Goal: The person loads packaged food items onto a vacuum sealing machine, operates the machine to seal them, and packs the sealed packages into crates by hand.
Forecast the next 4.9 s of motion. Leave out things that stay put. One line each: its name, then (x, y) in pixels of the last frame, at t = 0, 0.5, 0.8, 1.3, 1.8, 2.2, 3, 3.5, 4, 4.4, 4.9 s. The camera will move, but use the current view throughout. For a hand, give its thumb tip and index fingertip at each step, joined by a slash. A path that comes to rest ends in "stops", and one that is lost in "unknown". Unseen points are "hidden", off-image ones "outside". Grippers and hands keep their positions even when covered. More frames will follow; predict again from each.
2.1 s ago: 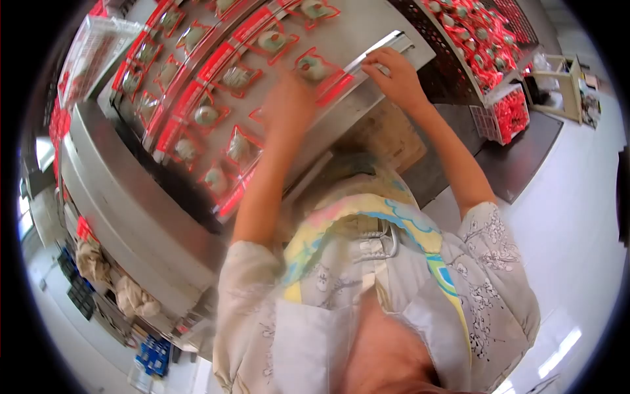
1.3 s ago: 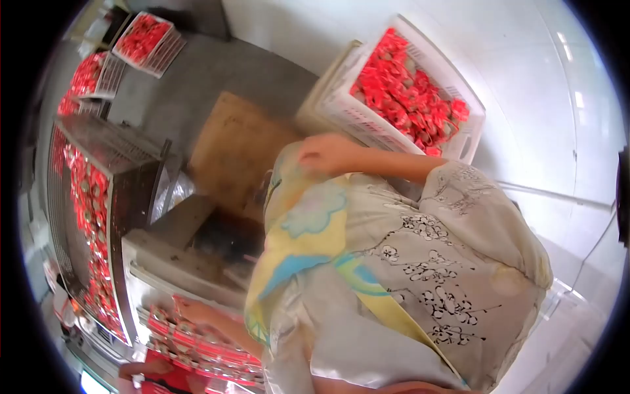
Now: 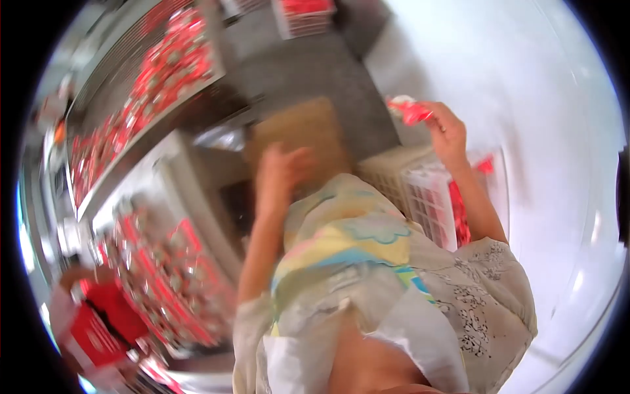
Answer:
red egg packet: (409, 110) (188, 203) (168, 216) (158, 211) (159, 208) (163, 205) (152, 214) (156, 226) hidden hidden hidden
steel vacuum sealer lid with handle: (202, 376) (202, 376) (202, 376) (202, 376) (202, 376) (202, 376) (202, 376) (202, 376) outside outside outside
left hand: (275, 152)/(284, 143) (180, 210)/(185, 195) (171, 224)/(176, 214) (165, 216)/(152, 225) (170, 215)/(154, 224) (169, 218)/(162, 229) (185, 211)/(175, 213) (237, 256)/(230, 259) (341, 309)/(338, 314) (349, 308)/(345, 314) outside
right hand: (430, 118)/(419, 105) (197, 190)/(208, 191) (172, 206)/(177, 205) (155, 199)/(157, 193) (161, 193)/(162, 184) (160, 195)/(162, 186) (162, 201)/(158, 204) (169, 216)/(166, 212) (346, 393)/outside (342, 391)/(334, 393) outside

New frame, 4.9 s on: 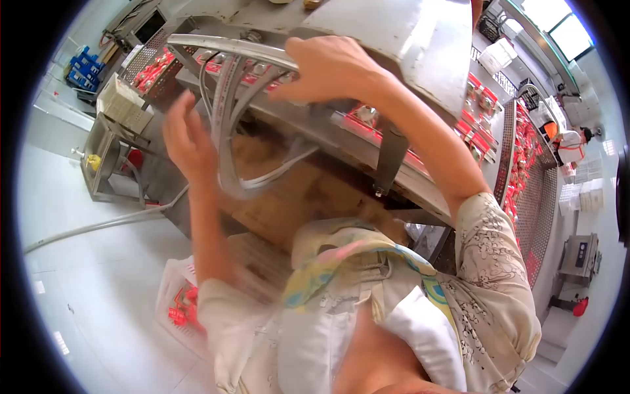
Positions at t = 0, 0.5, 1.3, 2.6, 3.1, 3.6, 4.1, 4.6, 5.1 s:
steel vacuum sealer lid with handle: (379, 28) (424, 82) (419, 109) (431, 98) stops
bunch of sealed red egg packets: (241, 71) (241, 71) (241, 71) (226, 50) (222, 49) (168, 31) (174, 33) hidden hidden
left hand: (192, 112)/(188, 92) (349, 109)/(346, 103) (386, 185)/(395, 169) (225, 56)/(224, 48) (219, 32)/(229, 43) (174, 38)/(173, 40) (178, 43)/(174, 45) (220, 40)/(225, 22) (241, 39)/(241, 28)
right hand: (287, 92)/(305, 67) (454, 199)/(467, 186) (447, 227)/(454, 221) (249, 59)/(264, 52) (243, 50)/(244, 58) (177, 32)/(184, 27) (182, 38)/(188, 30) (274, 38)/(293, 28) (270, 43)/(289, 40)

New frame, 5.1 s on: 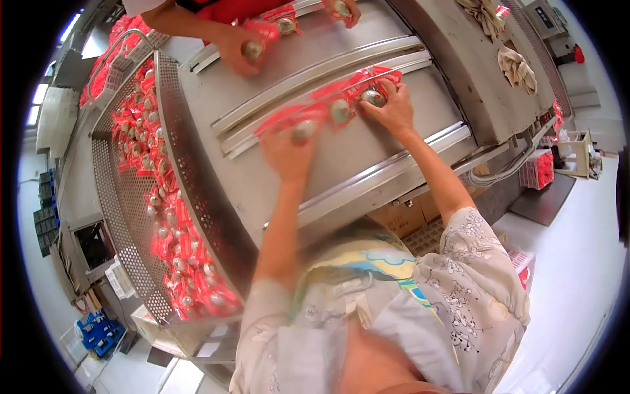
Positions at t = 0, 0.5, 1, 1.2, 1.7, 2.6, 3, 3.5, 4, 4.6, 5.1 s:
bunch of sealed red egg packets: (337, 108) (339, 108) (174, 200) (170, 195) (172, 191) hidden hidden hidden hidden hidden hidden
bunch of unsealed red egg packets: hidden hidden hidden hidden hidden hidden hidden (482, 289) (476, 288) (471, 286) (471, 281)
left hand: (314, 135)/(292, 122) (303, 127)/(311, 131) (151, 233)/(157, 230) (147, 222)/(153, 225) (163, 211)/(153, 210) (449, 298)/(464, 291) (466, 309)/(476, 305) (474, 293)/(483, 291) (469, 297)/(475, 295) (460, 299)/(464, 298) (457, 297)/(476, 287)
right hand: (362, 103)/(381, 82) (336, 109)/(338, 95) (154, 219)/(152, 201) (157, 207)/(155, 186) (167, 222)/(153, 205) (457, 301)/(457, 299) (470, 332)/(472, 332) (470, 321)/(473, 319) (474, 307)/(483, 311) (468, 308)/(471, 306) (467, 302)/(477, 300)

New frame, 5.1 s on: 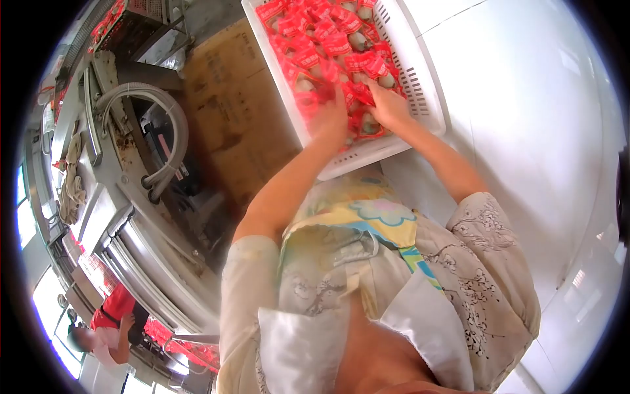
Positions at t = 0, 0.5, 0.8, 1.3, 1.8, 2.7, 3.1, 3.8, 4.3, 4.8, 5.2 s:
bunch of unsealed red egg packets: (317, 108) (310, 129) (304, 153) (293, 174) (289, 189) (147, 326) (155, 338) (159, 334) stops
bunch of unsealed red egg packets: (370, 113) (366, 135) (372, 138) (319, 148) (328, 172) (124, 325) (130, 330) (132, 322) stops
red egg packet: hidden hidden hidden hidden hidden hidden hidden hidden (162, 358) (180, 363) (182, 358)
left hand: (351, 135)/(333, 90) (339, 139)/(336, 132) (304, 147)/(286, 142) (291, 180)/(265, 170) (274, 195)/(263, 188) (146, 337)/(141, 335) (152, 342)/(152, 342) (149, 341)/(153, 337) (166, 362)/(164, 361) (179, 367)/(178, 369) (183, 362)/(183, 358)
right hand: (367, 108)/(369, 78) (369, 124)/(370, 113) (382, 118)/(385, 116) (319, 139)/(336, 129) (338, 166)/(347, 161) (114, 312)/(112, 310) (127, 323)/(124, 319) (116, 312)/(114, 302) (118, 309)/(110, 300) (177, 359)/(176, 355) (177, 357)/(178, 355)

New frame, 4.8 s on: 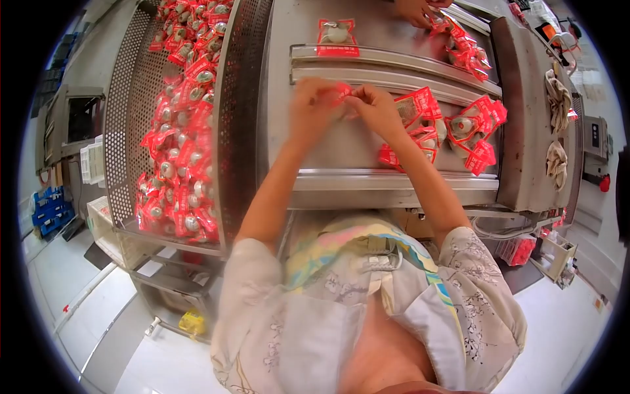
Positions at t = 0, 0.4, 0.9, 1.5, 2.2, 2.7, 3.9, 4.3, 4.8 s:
red egg packet: (337, 98) (336, 105) (326, 115) (328, 113) (329, 102) (326, 95) stops
red egg packet: (413, 108) (413, 108) (413, 108) (413, 108) (413, 108) (405, 113) (344, 166) (327, 150) (327, 155)
left hand: (333, 94)/(327, 81) (326, 97)/(329, 99) (310, 107)/(314, 114) (304, 109)/(308, 113) (309, 99)/(301, 96) (331, 118)/(327, 113) (339, 170)/(337, 172) (311, 164)/(308, 154) (310, 168)/(306, 161)
right hand: (347, 100)/(349, 97) (349, 99)/(349, 102) (339, 102)/(343, 108) (339, 100)/(344, 111) (345, 80)/(353, 77) (417, 105)/(429, 98) (354, 175)/(359, 188) (347, 160)/(354, 160) (344, 173)/(352, 169)

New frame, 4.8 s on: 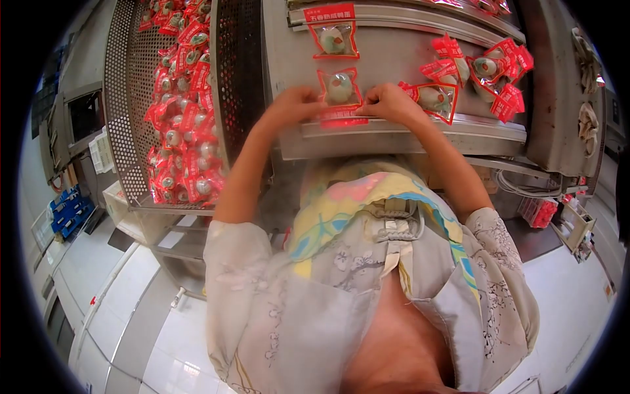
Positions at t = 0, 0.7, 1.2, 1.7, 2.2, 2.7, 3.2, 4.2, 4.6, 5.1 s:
red egg packet: (431, 99) (428, 96) (391, 104) (396, 99) (389, 88) (392, 102) (397, 102) stops
red egg packet: (442, 72) (442, 72) (442, 72) (442, 72) (442, 72) (442, 72) (442, 74) (440, 101) (427, 87) (429, 89)
left hand: (322, 109)/(318, 103) (338, 128)/(340, 120) (386, 107)/(368, 87) (386, 110)/(382, 95) (366, 100)/(370, 74) (370, 106)/(371, 86) (404, 129)/(409, 121) (435, 112)/(425, 104) (407, 100)/(402, 81) (413, 106)/(409, 81)
right hand: (360, 112)/(369, 109) (409, 99)/(409, 91) (415, 124)/(415, 115) (410, 110)/(410, 119) (409, 103)/(413, 101) (422, 102)/(428, 91) (445, 81)/(452, 75) (452, 112)/(452, 115) (443, 105)/(447, 102) (443, 107)/(447, 101)

